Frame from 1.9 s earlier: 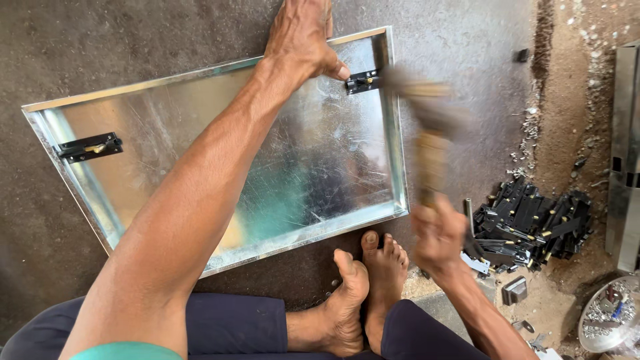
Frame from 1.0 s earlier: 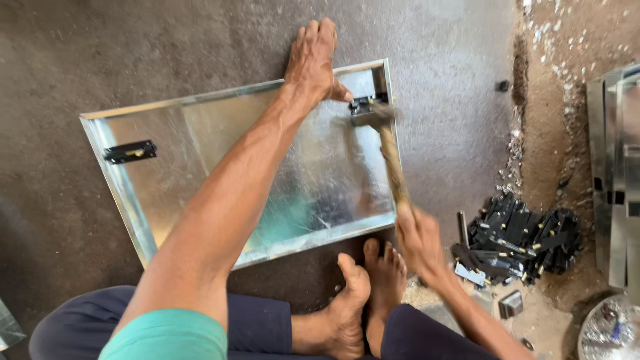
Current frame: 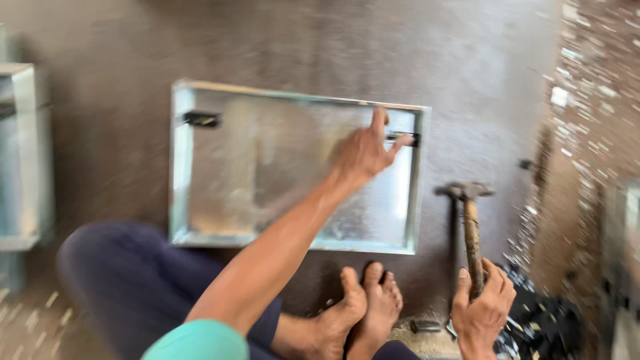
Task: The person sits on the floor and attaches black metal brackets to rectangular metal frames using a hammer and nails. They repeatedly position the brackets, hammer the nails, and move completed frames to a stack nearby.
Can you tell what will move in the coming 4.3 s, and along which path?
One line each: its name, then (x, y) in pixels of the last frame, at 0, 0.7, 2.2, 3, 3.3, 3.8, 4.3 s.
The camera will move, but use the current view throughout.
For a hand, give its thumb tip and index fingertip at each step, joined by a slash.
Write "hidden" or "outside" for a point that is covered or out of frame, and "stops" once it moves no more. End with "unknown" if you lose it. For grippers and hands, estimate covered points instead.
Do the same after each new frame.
rectangular metal tray: (295, 170) (65, 174) outside hidden hidden hidden hidden
rectangular metal tray with seam and white patch: hidden hidden hidden outside hidden (303, 118) (301, 88)
left hand: (403, 142)/(378, 126) (4, 278)/(15, 253) (196, 351)/(163, 329) (463, 343)/(469, 321) outside (243, 194)/(247, 206) (373, 182)/(359, 167)
right hand: (463, 269)/(479, 260) (375, 240)/(380, 222) (357, 273)/(357, 259) outside outside (347, 258)/(337, 240) (494, 262)/(515, 252)

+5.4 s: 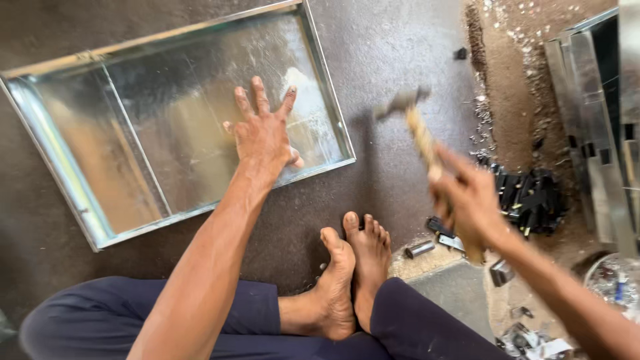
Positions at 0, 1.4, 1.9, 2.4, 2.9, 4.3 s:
wooden-handled hammer: (428, 155) (410, 210) stops
rectangular metal tray with seam and white patch: (180, 125) (166, 159) (166, 159) (166, 159) (164, 140) (155, 149)
black latch bracket: hidden (463, 197) (279, 176) (281, 175) (281, 175) (281, 139)
left hand: (296, 166)/(291, 87) (417, 214)/(416, 180) (262, 181)/(254, 157) (280, 127)/(274, 117) (287, 202)/(284, 188) (273, 145)/(276, 142)
right hand: (428, 176)/(428, 146) (442, 196)/(453, 176) (464, 130)/(468, 126) (465, 139)/(471, 131) (471, 130)/(477, 129) (309, 164)/(307, 154)

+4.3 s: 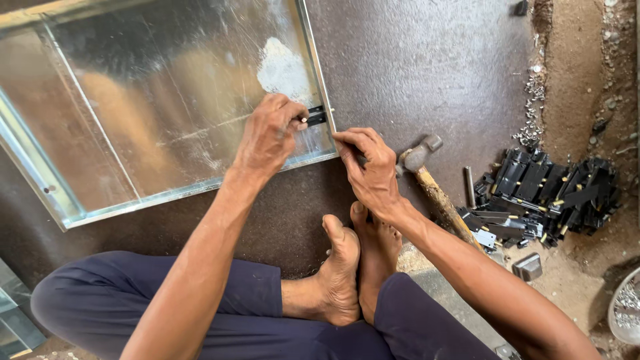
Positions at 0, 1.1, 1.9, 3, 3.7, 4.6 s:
wooden-handled hammer: (442, 202) (442, 202) (442, 202) (374, 133) (545, 218) (397, 178)
black latch bracket: (310, 118) (304, 108) (307, 123) (299, 123) (307, 144) (307, 144)
thin steel punch: (470, 187) (470, 187) (470, 187) (470, 187) (433, 150) (317, 137)
left hand: (301, 116)/(304, 113) (312, 118)/(309, 107) (323, 123)/(307, 114) (315, 115)/(308, 116) (413, 152)/(430, 154) (309, 123)/(319, 113)
right hand: (338, 143)/(337, 132) (338, 113)/(345, 112) (449, 234)/(467, 228) (393, 176)/(397, 197) (518, 266)/(497, 275) (409, 222)/(418, 233)

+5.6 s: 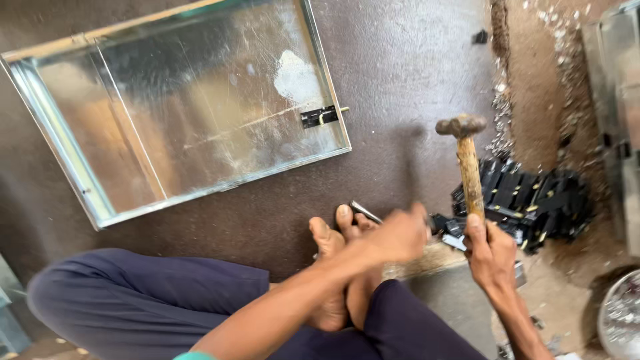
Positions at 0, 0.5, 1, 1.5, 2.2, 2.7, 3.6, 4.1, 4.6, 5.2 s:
wooden-handled hammer: (471, 182) (415, 194) (460, 133) (488, 114) (470, 222) (489, 212) (489, 212) (480, 202) (414, 177) (402, 157)
rectangular metal tray with seam and white patch: (185, 108) (185, 108) (185, 108) (185, 108) (185, 108) (207, 77) (181, 109) (221, 97) (222, 109) (215, 107)
black latch bracket: (319, 117) (319, 117) (319, 117) (319, 117) (348, 108) (348, 101) (350, 90) stops
short thick steel cylinder: (426, 228) (318, 75) (343, 98) (346, 84) (432, 237) stops
left hand: (409, 233)/(412, 214) (325, 87)/(327, 73) (331, 102)/(342, 91) (331, 96)/(338, 84) (349, 119)/(342, 107) (353, 157)/(330, 99) (306, 122)/(277, 124) (323, 155)/(312, 146) (326, 156)/(318, 148) (327, 158)/(319, 149)
right hand: (471, 214)/(464, 236) (427, 232)/(431, 254) (464, 202)/(450, 213) (473, 196)/(451, 200) (484, 239)/(494, 237) (522, 115)/(527, 119) (360, 121)/(349, 103) (475, 224)/(503, 212) (430, 213)/(431, 213) (409, 193)/(413, 213)

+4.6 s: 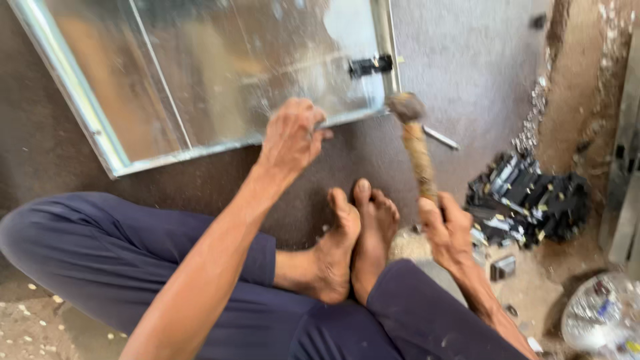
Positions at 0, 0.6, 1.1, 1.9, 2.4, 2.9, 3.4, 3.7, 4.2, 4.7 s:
wooden-handled hammer: (420, 160) (412, 136) (391, 130) (516, 153) (403, 136) (393, 136) (405, 155) (498, 122) (543, 321) (543, 321)
rectangular metal tray with seam and white patch: (220, 55) (214, 53) (218, 51) (207, 49) (212, 49) (220, 50) (214, 44) (194, 37) (258, 32) (130, 92)
black latch bracket: (370, 66) (370, 66) (370, 66) (371, 63) (370, 63) (373, 62) (370, 64) (366, 61) (272, 39) outside
left hand: (330, 126)/(323, 116) (331, 129)/(323, 118) (332, 130)/(325, 116) (350, 44)/(337, 38) (339, 40)/(337, 38) (341, 41)/(339, 35) (345, 51)/(340, 39) (370, 59)/(340, 27) (379, 92)/(327, 54) (230, 268)/(233, 242)
right hand: (429, 198)/(427, 198) (413, 176)/(412, 196) (404, 171)/(401, 187) (455, 188)/(441, 188) (421, 181)/(416, 188) (411, 178)/(407, 189) (413, 193)/(409, 206) (482, 155)/(482, 166) (369, 163)/(386, 134) (305, 183)/(303, 151)

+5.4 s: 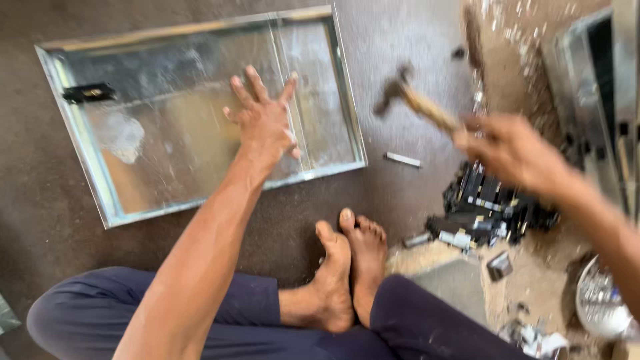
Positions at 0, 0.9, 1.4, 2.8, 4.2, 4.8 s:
wooden-handled hammer: (438, 115) (418, 219) (428, 220) stops
rectangular metal tray with seam and white patch: (208, 118) (207, 125) (191, 144) (208, 130) stops
black latch bracket: hidden hidden hidden (508, 157) (305, 74) (319, 68)
left hand: (296, 158)/(294, 76) (294, 184)/(272, 155) (265, 236)/(245, 220) (447, 176)/(440, 165) (300, 85)/(298, 73) (310, 78)/(308, 65)
right hand: (460, 138)/(464, 143) (437, 246)/(447, 225) (483, 181)/(510, 151) (495, 163)/(504, 149) (338, 58)/(343, 36) (334, 78)/(340, 74)

